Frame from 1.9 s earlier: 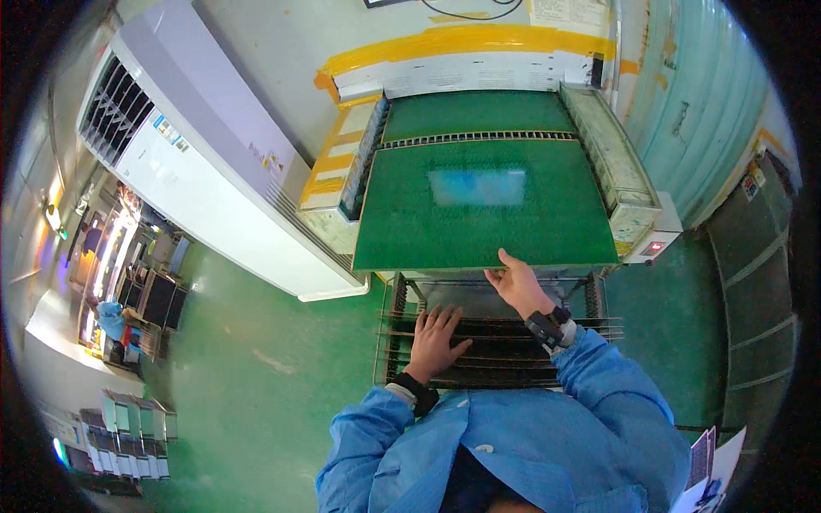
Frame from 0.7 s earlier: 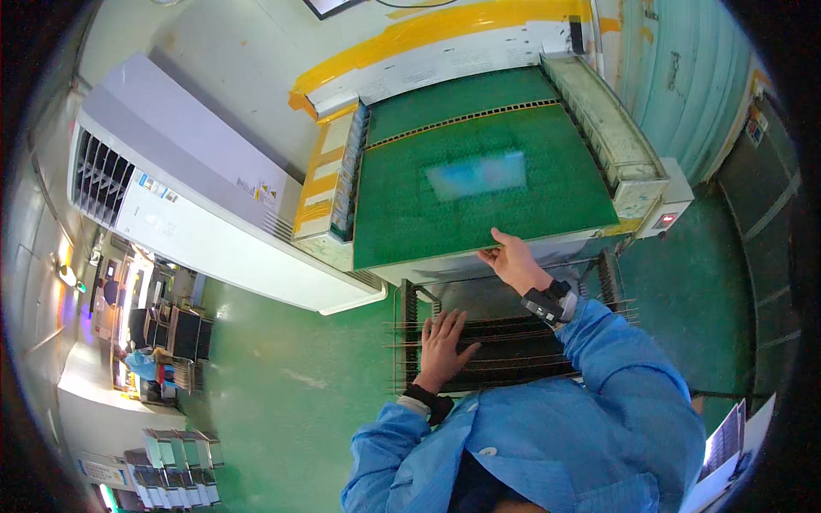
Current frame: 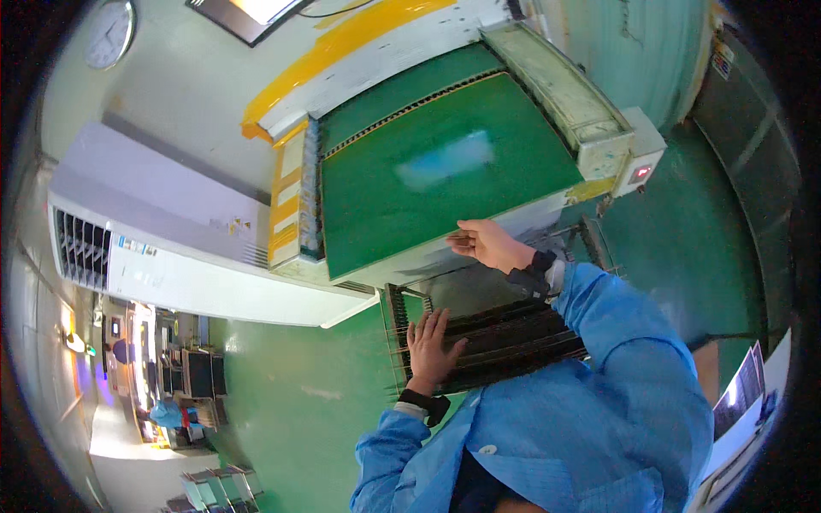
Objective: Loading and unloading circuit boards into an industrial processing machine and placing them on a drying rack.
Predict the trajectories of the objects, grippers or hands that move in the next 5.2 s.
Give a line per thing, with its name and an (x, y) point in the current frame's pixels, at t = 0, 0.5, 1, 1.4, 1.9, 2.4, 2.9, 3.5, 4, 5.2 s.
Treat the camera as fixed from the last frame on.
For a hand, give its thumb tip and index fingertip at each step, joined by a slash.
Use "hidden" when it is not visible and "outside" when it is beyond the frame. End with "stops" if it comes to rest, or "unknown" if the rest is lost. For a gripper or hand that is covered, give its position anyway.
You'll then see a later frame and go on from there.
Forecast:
green circuit board: (439, 169) (441, 145) stops
left hand: (463, 340)/(444, 310) (454, 340)/(438, 311) (447, 339)/(431, 311) stops
right hand: (459, 222)/(454, 230) (586, 212)/(584, 212) (637, 194)/(635, 195) (633, 191)/(633, 192) (634, 190)/(633, 193) (635, 191)/(633, 192) (616, 218)/(614, 228) (623, 288)/(616, 291) (623, 290)/(617, 285) (652, 263)/(650, 261)

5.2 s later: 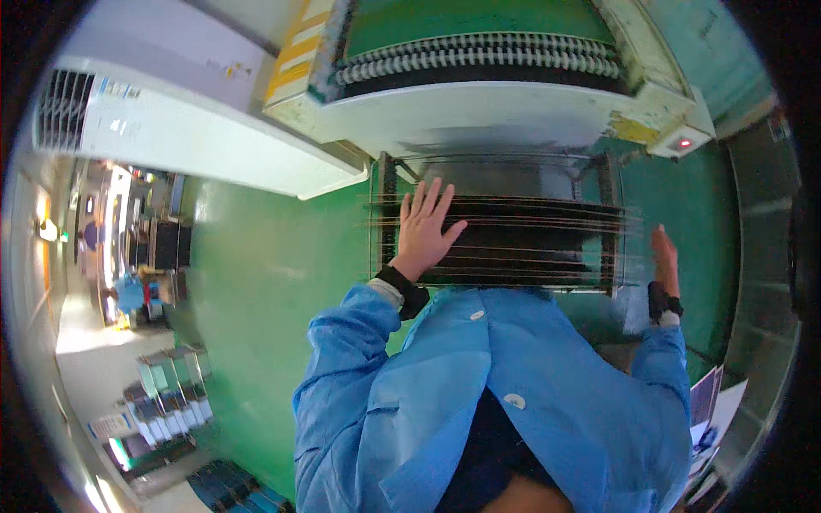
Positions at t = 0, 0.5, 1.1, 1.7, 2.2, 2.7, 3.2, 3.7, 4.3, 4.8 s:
green circuit board: hidden (462, 232) (423, 217) (432, 200) (431, 188) (413, 209) (395, 75) (397, 32) (361, 109) (360, 91)
left hand: (462, 223)/(450, 185) (469, 231)/(457, 193) (481, 245)/(458, 198) unknown
right hand: (660, 229)/(656, 228) (532, 187)/(535, 165) (502, 189)/(514, 170) (506, 166)/(519, 152) (513, 150)/(523, 142) (518, 173)/(530, 167) (605, 34)/(605, 24) (615, 62)/(610, 56) (542, 126)/(539, 128) (522, 112)/(521, 115)

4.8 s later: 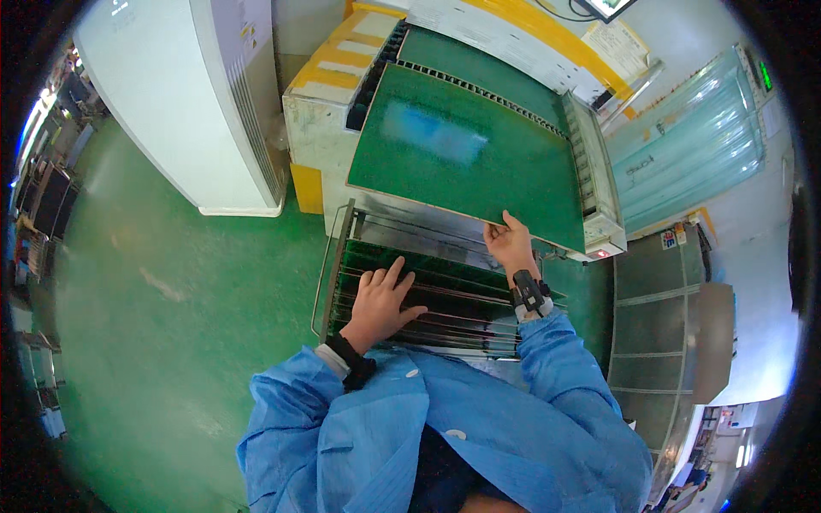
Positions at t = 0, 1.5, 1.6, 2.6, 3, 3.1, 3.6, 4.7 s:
green circuit board: (472, 154) (483, 140) (482, 140) (478, 132) stops
right hand: (505, 211)/(502, 212) (503, 190)/(492, 193) (503, 189)/(492, 192) (473, 270)/(481, 267) (471, 264)/(479, 262) stops

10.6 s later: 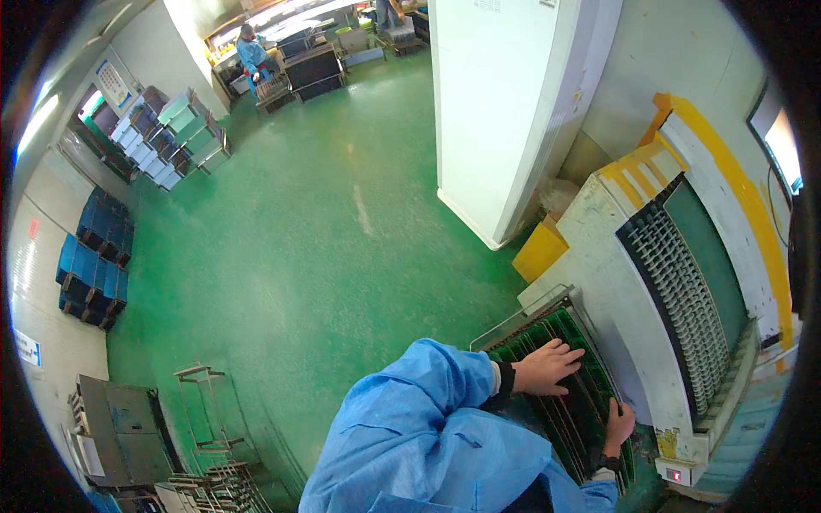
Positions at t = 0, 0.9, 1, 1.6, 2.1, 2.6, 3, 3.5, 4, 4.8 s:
green circuit board: (597, 382) (598, 383) (598, 383) (597, 382) (598, 382) (598, 382) (597, 382) (597, 380) (593, 382) (741, 351)
right hand: (612, 401)/(618, 405) (613, 401)/(618, 405) (613, 402)/(618, 406) (614, 400)/(617, 407) (614, 400)/(617, 407) (615, 400)/(618, 408) (612, 403)/(618, 407) (611, 400)/(615, 409) (604, 402)/(610, 404) (739, 424)/(745, 418)

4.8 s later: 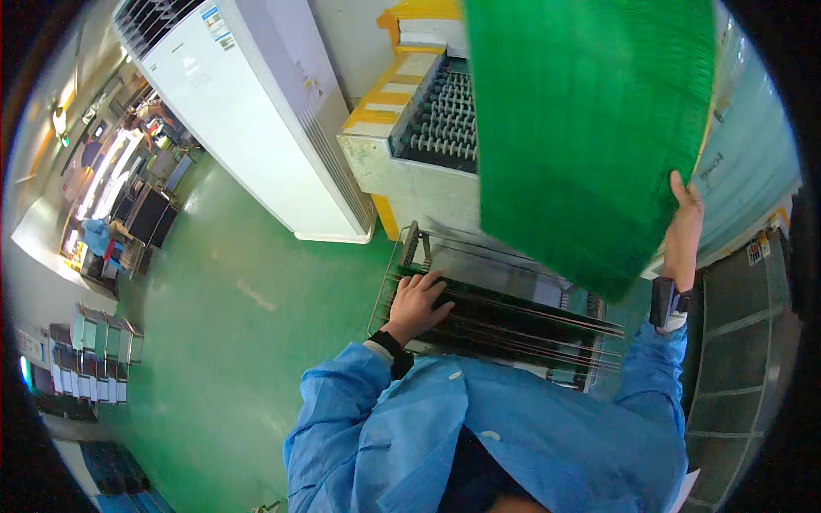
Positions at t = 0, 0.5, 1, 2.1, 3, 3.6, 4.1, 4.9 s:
green circuit board: (588, 128) (535, 130) (529, 127) (523, 117) (518, 110) stops
right hand: (668, 180)/(669, 169) (571, 182)/(567, 186) (543, 168)/(535, 173) (525, 177)/(529, 157) (502, 293)/(503, 283) (506, 283)/(514, 280) (510, 284)/(515, 276) (511, 290)/(520, 276)

